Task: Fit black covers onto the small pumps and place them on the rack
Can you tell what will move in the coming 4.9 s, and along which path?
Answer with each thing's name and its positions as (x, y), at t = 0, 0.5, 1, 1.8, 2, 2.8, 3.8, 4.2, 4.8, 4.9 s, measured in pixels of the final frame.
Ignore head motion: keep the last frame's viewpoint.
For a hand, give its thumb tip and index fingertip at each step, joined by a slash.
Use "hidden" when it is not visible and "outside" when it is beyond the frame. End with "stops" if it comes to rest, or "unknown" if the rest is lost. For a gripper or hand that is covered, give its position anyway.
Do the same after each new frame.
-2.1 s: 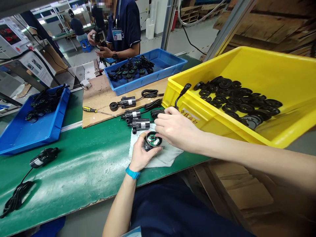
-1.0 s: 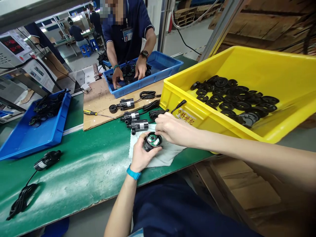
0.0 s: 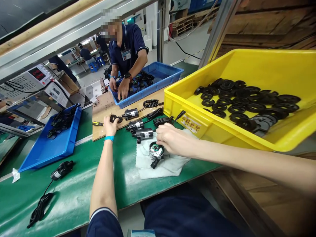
round black patterned cover: (114, 118) (123, 166) (126, 168) (156, 149) (157, 149) stops
left hand: (117, 119)/(114, 115) (128, 164)/(122, 162) (130, 169)/(126, 162) (161, 152)/(151, 141) (163, 153)/(151, 141) (161, 151)/(153, 141) (165, 153)/(155, 142) (161, 151)/(153, 140) (156, 146)/(156, 139) (156, 145)/(155, 137)

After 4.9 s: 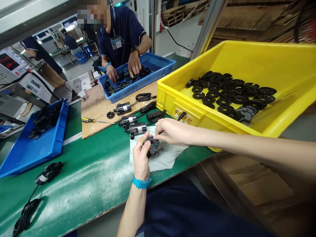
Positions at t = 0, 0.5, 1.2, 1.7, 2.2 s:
small black pump with cord: (153, 147) (161, 147) (153, 150) (155, 149) (152, 148)
round black patterned cover: (153, 144) (162, 145) (152, 146) (154, 146) (151, 146)
left hand: (150, 141)/(148, 132) (155, 138)/(159, 136) (146, 140)/(151, 137) (148, 141)/(150, 133) (144, 143)/(144, 135)
right hand: (154, 137)/(157, 140) (160, 137)/(160, 140) (157, 136)/(154, 132) (158, 140)/(150, 133) (153, 142)/(149, 137)

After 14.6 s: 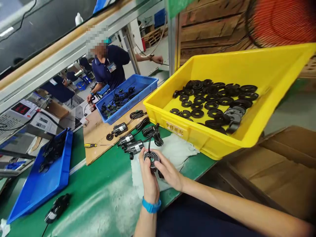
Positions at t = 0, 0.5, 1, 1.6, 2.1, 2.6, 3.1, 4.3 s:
small black pump with cord: (153, 163) (154, 166) (152, 166) (151, 164) (152, 161) (144, 165) (137, 165) hidden
round black patterned cover: (152, 159) (153, 163) (151, 164) (150, 160) (149, 154) (139, 154) (132, 155) hidden
left hand: (145, 158)/(144, 149) (147, 159)/(145, 149) (146, 158)/(141, 147) (153, 160)/(144, 147) (158, 162)/(145, 147) (140, 163)/(137, 150) (130, 162)/(133, 150) unknown
right hand: (154, 161)/(147, 151) (150, 156)/(144, 154) (150, 156)/(143, 156) (150, 153)/(144, 153) (154, 147)/(146, 147) (158, 142)/(155, 135) (148, 147)/(146, 138) unknown

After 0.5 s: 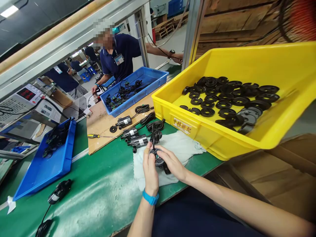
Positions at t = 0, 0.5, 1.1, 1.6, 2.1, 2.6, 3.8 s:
small black pump with cord: (158, 160) (156, 160) (156, 158) (156, 155) (148, 158) (140, 158) hidden
round black patterned cover: (157, 157) (155, 158) (154, 155) (154, 148) (144, 147) (136, 148) hidden
left hand: (151, 153)/(150, 143) (150, 152)/(146, 141) (159, 155)/(149, 141) (163, 157)/(150, 141) (145, 156)/(141, 143) (134, 154)/(137, 143) unknown
right hand: (155, 150)/(149, 148) (154, 150)/(147, 150) (155, 148)/(148, 147) (160, 142)/(151, 141) (164, 137)/(161, 130) (152, 141)/(151, 132) unknown

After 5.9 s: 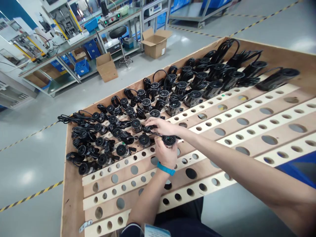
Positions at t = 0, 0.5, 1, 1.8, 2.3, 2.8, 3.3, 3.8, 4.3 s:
small black pump with cord: (169, 142) (167, 141) (162, 135) (167, 132) (181, 130) hidden hidden hidden hidden
round black patterned cover: (169, 140) (167, 139) (162, 133) (167, 128) (179, 128) hidden hidden hidden hidden
left hand: (176, 139)/(164, 137) (173, 139)/(161, 136) (167, 136)/(156, 132) (167, 142)/(157, 130) (167, 125)/(164, 120) unknown
right hand: (152, 130)/(145, 129) (149, 128)/(148, 129) (157, 121)/(154, 123) (165, 134)/(163, 122) (191, 141)/(185, 132) unknown

